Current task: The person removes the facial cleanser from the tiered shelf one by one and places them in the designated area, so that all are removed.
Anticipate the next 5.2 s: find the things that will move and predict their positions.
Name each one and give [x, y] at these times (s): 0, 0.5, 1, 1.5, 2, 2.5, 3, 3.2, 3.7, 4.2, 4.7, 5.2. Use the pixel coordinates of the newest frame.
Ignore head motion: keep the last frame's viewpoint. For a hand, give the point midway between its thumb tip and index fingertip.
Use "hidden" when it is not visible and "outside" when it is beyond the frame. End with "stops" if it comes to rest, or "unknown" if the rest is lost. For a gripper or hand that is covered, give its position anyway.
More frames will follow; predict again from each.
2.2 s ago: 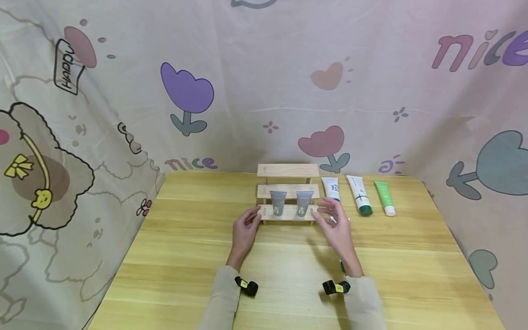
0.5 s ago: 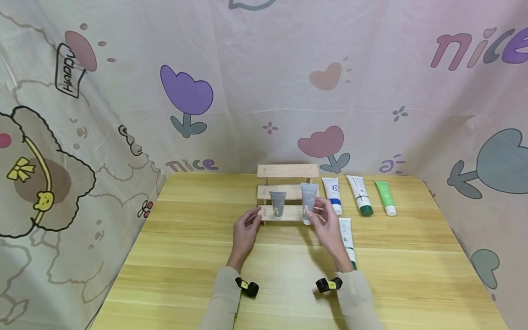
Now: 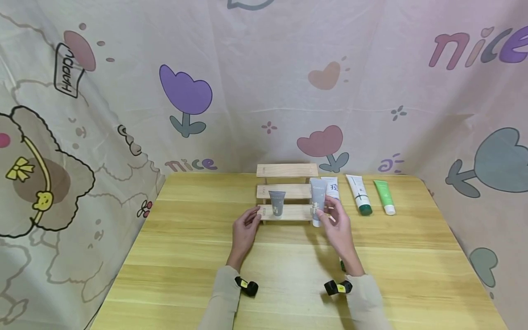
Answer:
gray facial cleanser tube: [318, 201] [329, 202] [341, 201] [356, 212] [371, 226] [373, 239] [373, 243] stops
right hand: [316, 206] [329, 207] [343, 208] [359, 215] [374, 228] [377, 238] [376, 242] [377, 243] [380, 242] [370, 230] [343, 218] [319, 214]

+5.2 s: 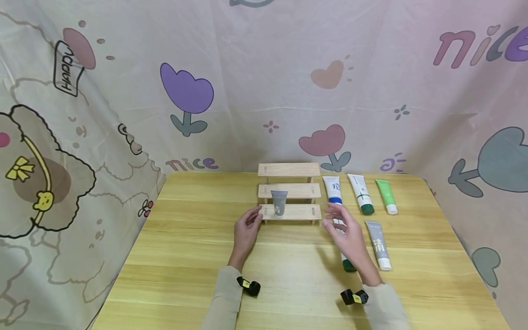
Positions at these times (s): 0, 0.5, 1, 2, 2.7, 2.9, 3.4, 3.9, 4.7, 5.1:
gray facial cleanser tube: [280, 203] [280, 203] [280, 203] [279, 203] [288, 202] [292, 201] [301, 205] [313, 208] [351, 217] [372, 221]
right hand: [321, 214] [300, 209] [287, 207] [276, 207] [284, 206] [289, 205] [299, 207] [314, 210] [355, 219] [376, 223]

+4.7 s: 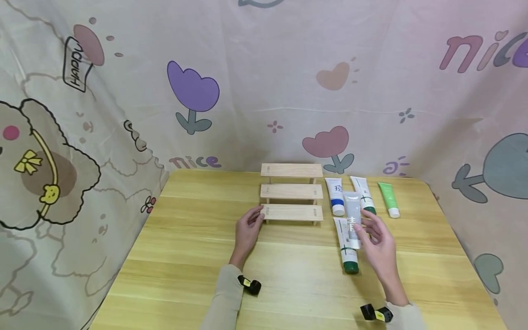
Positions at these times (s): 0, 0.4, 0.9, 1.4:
gray facial cleanser tube: [353, 219] [374, 223] [397, 226] [402, 237]
right hand: [357, 221] [378, 225] [402, 228] [405, 237]

